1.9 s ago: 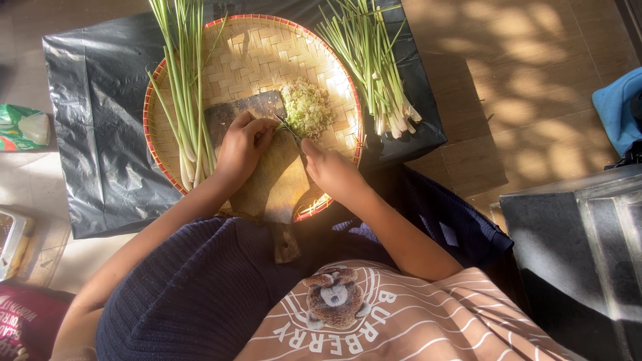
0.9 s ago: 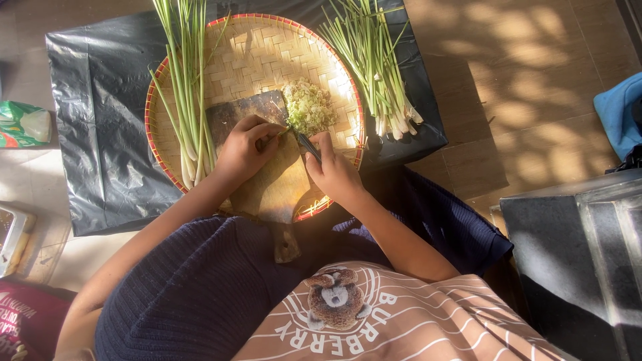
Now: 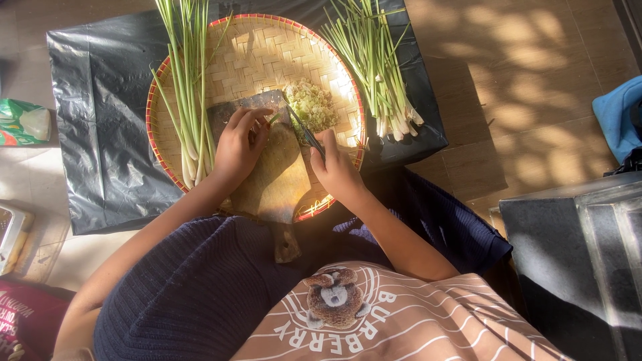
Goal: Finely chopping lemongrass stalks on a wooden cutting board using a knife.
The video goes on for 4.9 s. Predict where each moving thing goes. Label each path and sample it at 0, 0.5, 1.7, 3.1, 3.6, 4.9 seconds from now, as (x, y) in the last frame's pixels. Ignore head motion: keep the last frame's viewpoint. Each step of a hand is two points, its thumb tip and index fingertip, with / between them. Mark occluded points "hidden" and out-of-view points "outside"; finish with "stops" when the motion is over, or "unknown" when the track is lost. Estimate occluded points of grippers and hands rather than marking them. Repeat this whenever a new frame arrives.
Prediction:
short lemongrass stalk piece: (272, 119) (271, 117) (286, 130) stops
left hand: (265, 123)/(270, 111) (261, 120)/(267, 105) (279, 136)/(283, 131) stops
right hand: (315, 150)/(315, 140) (317, 149)/(315, 139) (316, 153)/(316, 141) (315, 156)/(311, 140) (315, 156)/(310, 141) (317, 163)/(304, 145)

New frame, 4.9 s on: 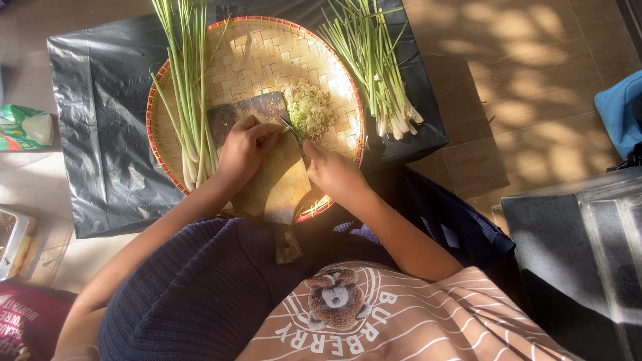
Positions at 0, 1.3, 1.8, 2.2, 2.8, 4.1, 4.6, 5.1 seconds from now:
right hand: (317, 163)/(304, 145) (315, 157)/(302, 144) (313, 152)/(310, 135) (315, 150)/(310, 133) (314, 153)/(306, 136) (314, 156)/(305, 141) stops

